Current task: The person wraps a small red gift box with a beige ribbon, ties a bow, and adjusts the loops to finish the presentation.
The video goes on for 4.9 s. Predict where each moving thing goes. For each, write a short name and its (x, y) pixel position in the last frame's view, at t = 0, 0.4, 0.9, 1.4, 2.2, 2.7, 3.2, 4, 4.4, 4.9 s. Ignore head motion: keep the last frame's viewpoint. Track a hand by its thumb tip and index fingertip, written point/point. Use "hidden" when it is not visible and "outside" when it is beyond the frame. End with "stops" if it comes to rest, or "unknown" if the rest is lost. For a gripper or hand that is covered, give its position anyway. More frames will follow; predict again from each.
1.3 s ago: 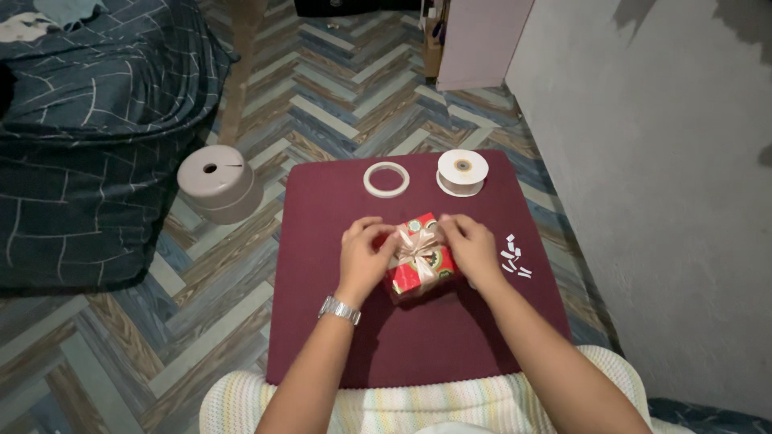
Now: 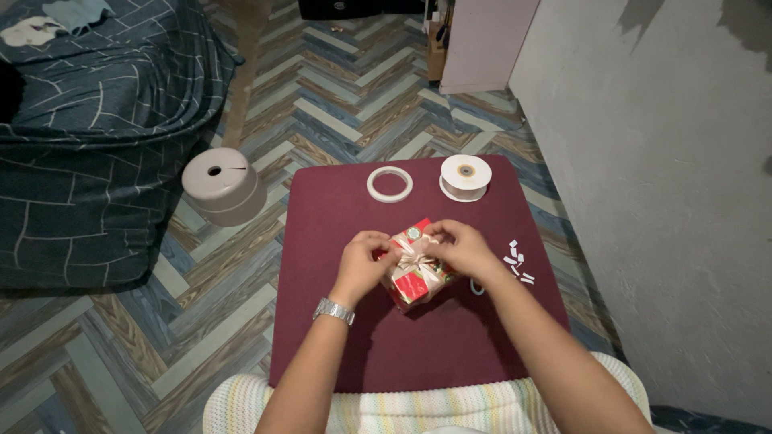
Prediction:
red gift box with beige ribbon bow: (416, 265) (416, 266) (414, 265) (413, 264) (418, 264) (413, 261) (406, 257) (411, 238) stops
left hand: (398, 254)/(392, 253) (394, 252)/(388, 254) (390, 246)/(388, 247) (385, 243)/(383, 241) (388, 254)/(382, 250) (366, 241)/(375, 246) (353, 228)/(359, 229) (388, 233)/(383, 220) (390, 243)/(378, 226) (390, 240)/(380, 224)
right hand: (424, 249)/(428, 234) (414, 263)/(425, 238) (418, 264)/(424, 239) (418, 261)/(424, 236) (434, 235)/(432, 233) (461, 252)/(453, 256) (457, 237)/(453, 255) (444, 245)/(443, 244) (439, 246)/(441, 224) (441, 250)/(443, 234)

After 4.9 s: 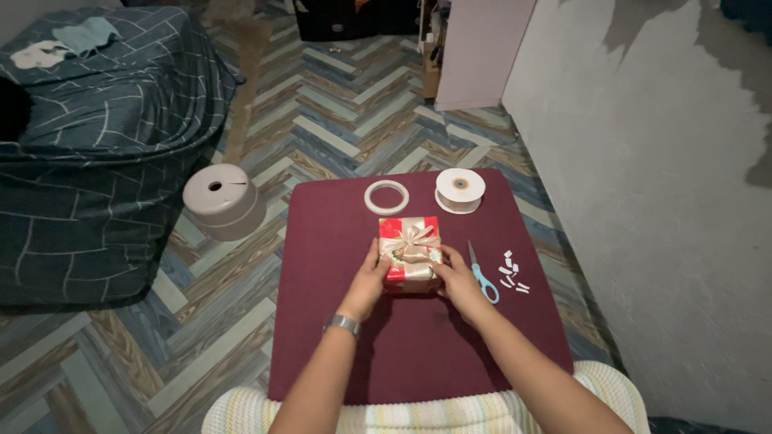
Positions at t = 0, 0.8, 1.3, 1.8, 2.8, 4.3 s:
left hand: (386, 255)/(376, 239) (369, 250)/(394, 250) (390, 241)/(373, 236) (373, 244)/(361, 237) (293, 233)/(305, 225) (347, 248)/(372, 251)
right hand: (436, 264)/(438, 248) (442, 234)/(446, 235) (437, 253)/(438, 244) (444, 245)/(443, 236) (541, 214)/(506, 213) (481, 245)/(450, 253)

